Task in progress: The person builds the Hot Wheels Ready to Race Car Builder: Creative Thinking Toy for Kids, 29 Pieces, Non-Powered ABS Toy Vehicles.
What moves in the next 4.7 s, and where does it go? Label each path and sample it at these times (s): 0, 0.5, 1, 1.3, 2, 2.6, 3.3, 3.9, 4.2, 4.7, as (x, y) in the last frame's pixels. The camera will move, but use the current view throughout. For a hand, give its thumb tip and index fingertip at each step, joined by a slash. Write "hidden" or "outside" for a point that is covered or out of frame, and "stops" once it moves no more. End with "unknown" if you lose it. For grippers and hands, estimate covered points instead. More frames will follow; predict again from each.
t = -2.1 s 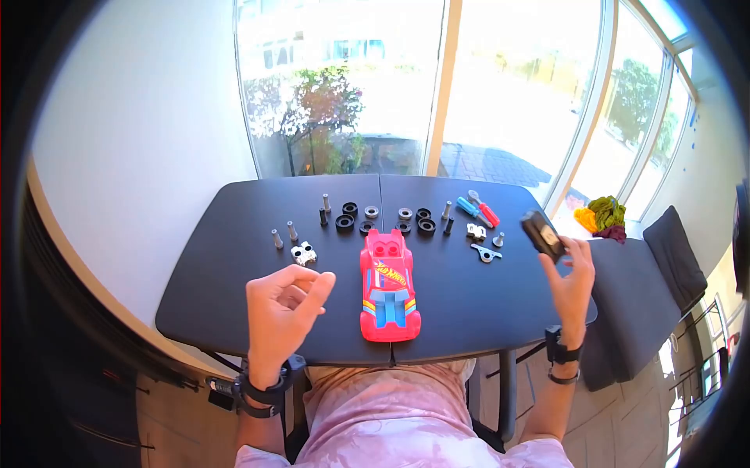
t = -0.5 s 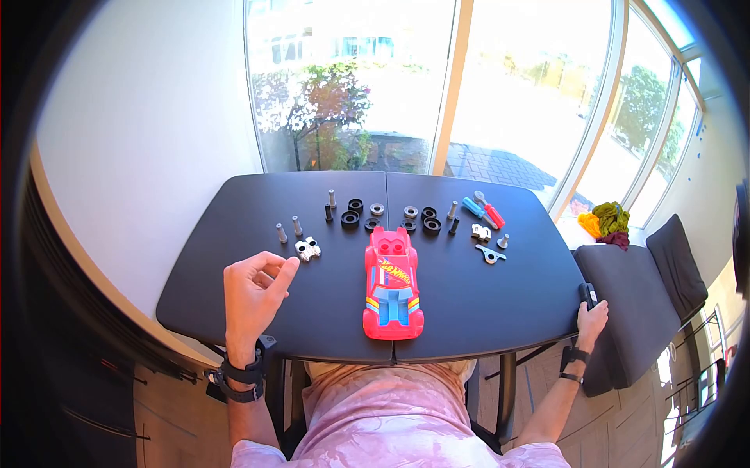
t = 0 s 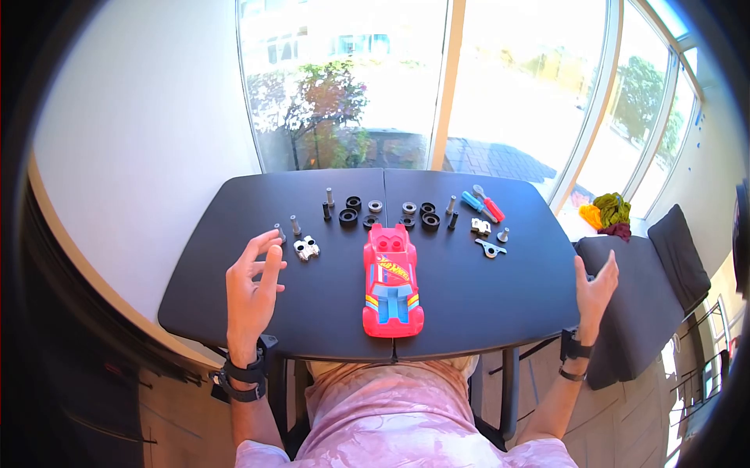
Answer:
red toy car body: (391, 281) (391, 281) (392, 280) (394, 262) (403, 237) (387, 248) (388, 238) (364, 251) (360, 260) (400, 254)
left hand: (277, 246)/(279, 235) (291, 250)/(292, 239) (378, 313)/(358, 292) (380, 298)/(367, 273) (366, 276)/(377, 249) (318, 254)/(348, 259) (276, 240)/(358, 258) (332, 258)/(351, 239) (334, 260)/(345, 240) (315, 245)/(322, 232)
right hand: (580, 259)/(614, 251) (466, 267)/(492, 242) (401, 316)/(421, 308) (406, 303)/(413, 294) (448, 268)/(429, 256) (447, 274)/(432, 263) (446, 284)/(449, 260) (398, 331)/(410, 300) (419, 299)/(440, 250) (426, 284)/(415, 266)

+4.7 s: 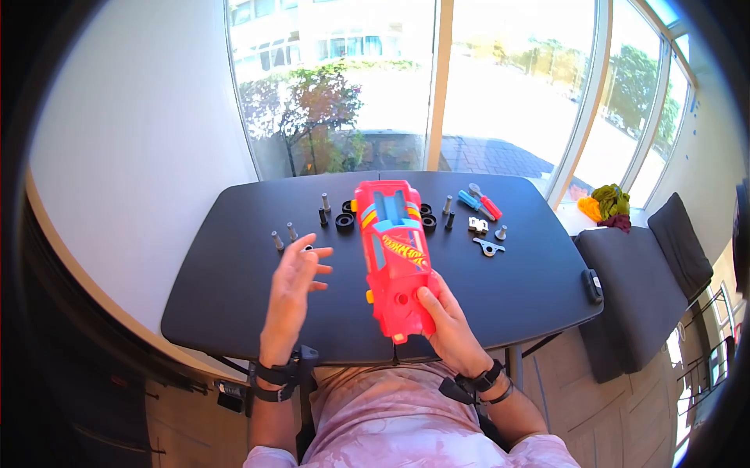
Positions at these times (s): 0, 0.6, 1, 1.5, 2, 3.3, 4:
red toy car body: (396, 257) (416, 253) (415, 254) (414, 253) (418, 253) (427, 251) (429, 250)
black toy tire: (345, 222) (345, 222) (345, 222) (347, 219) (343, 219) (420, 286) (420, 286)
left hand: (311, 252)/(318, 239) (298, 247)/(294, 242) (318, 220)/(315, 215) (345, 223)/(343, 216) (347, 221)/(343, 216) (410, 318)/(396, 298) (366, 229)/(367, 214)
right hand: (423, 286)/(412, 268) (438, 275)/(423, 269) (437, 275)/(423, 266) (437, 276)/(423, 266) (447, 275)/(423, 274) (457, 270)/(427, 270) (451, 276)/(427, 277)

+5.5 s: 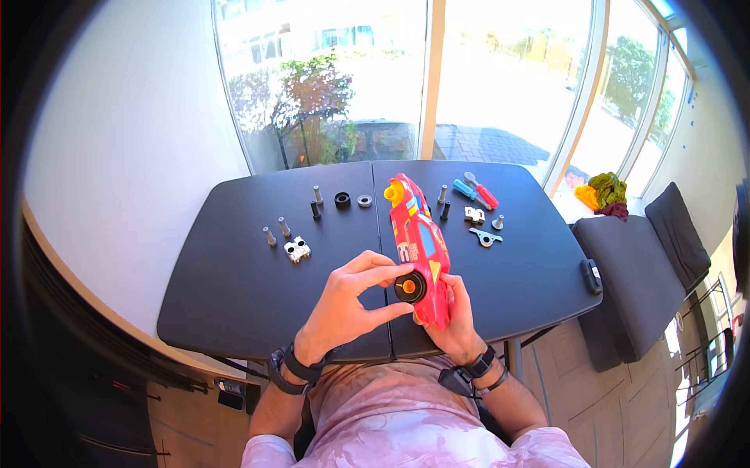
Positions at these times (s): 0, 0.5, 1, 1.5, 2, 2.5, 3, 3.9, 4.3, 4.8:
black toy bolt: (315, 211) (315, 211) (327, 219) (340, 229) (356, 240) (397, 293) (405, 290) stops
left hand: (406, 305)/(412, 269) (408, 303)/(406, 276) (339, 227)/(328, 228) (313, 215)/(317, 215) (353, 255)/(360, 232) (393, 304)/(399, 280) (412, 301)/(414, 276) (401, 299)/(398, 275) (405, 301)/(403, 282) (409, 297)/(401, 283)

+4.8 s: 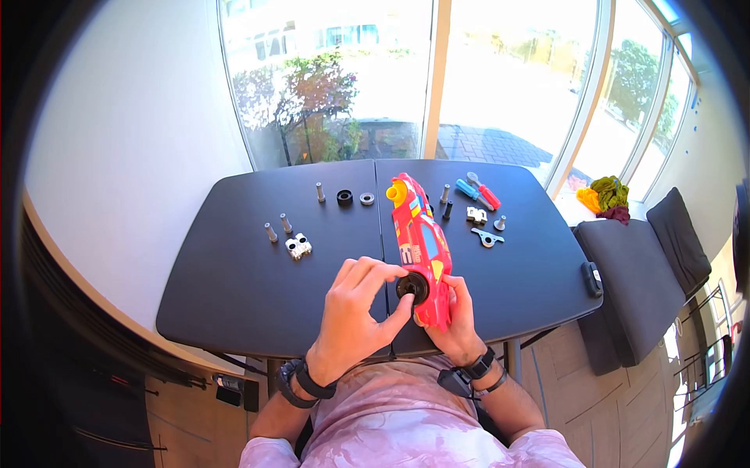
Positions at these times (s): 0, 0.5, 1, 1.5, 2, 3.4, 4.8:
black toy tire: (345, 198) (345, 198) (345, 198) (345, 198) (345, 198) (387, 194) (393, 195)
gray wheel rim: (367, 199) (367, 199) (367, 199) (367, 199) (367, 199) hidden (361, 169)
left hand: (410, 295)/(403, 281) (408, 296)/(402, 282) (423, 316)/(403, 294) (364, 261)/(339, 271) (337, 192)/(328, 193) (393, 210)/(390, 175) (365, 176)/(358, 158)

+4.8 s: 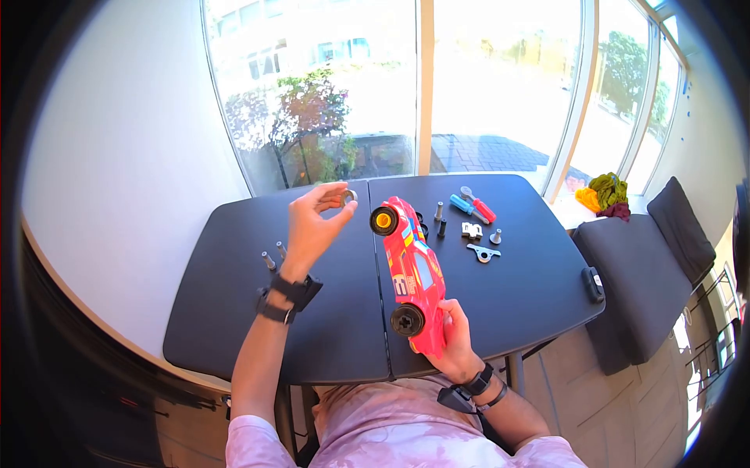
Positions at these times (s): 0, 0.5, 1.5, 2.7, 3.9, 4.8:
gray wheel rim: (349, 198) (377, 224) (382, 222) stops
gray toy bolt: hidden hidden hidden (349, 212) (376, 226) (379, 225)
left hand: (354, 204)/(346, 186) (377, 238)/(377, 207) (348, 216)/(341, 219) (350, 213)/(337, 205) (381, 238)/(373, 205) (377, 232)/(374, 219)

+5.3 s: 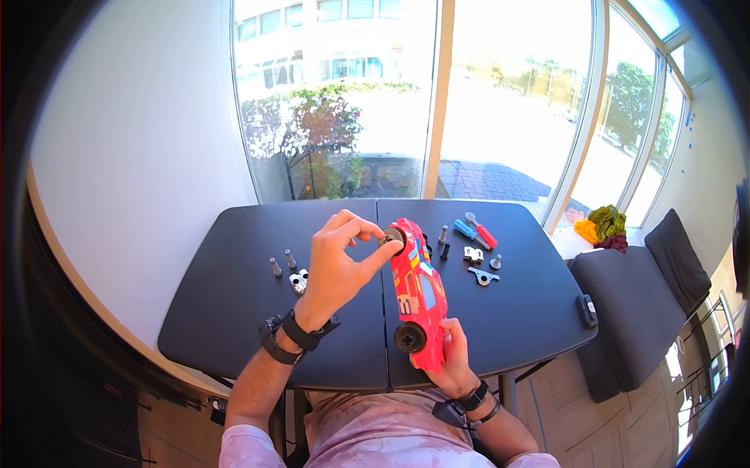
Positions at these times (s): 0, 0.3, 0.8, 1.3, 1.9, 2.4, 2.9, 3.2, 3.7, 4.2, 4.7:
red toy car body: (420, 292) (419, 293) (424, 292) (414, 292) (356, 301) stops
black toy tire: hidden hidden hidden hidden (418, 255) (420, 252) (386, 315) (376, 331) stops
black wheel rim: hidden hidden hidden hidden (394, 256) (394, 256) (394, 256) (394, 256) (394, 256) (397, 264) (390, 313)
left hand: (387, 246)/(385, 225) (394, 245)/(385, 235) (407, 259)/(387, 253) (395, 316)/(377, 281) (327, 310)/(357, 304) stops
right hand: (442, 316)/(417, 316) (442, 316)/(415, 314) (445, 317)/(418, 316) (435, 318)/(422, 301) (412, 306)/(402, 292) (424, 263)/(425, 255) (390, 325)/(391, 296) (373, 349)/(377, 313) (411, 270)/(414, 268) (405, 269)/(403, 263) (405, 328)/(394, 296)

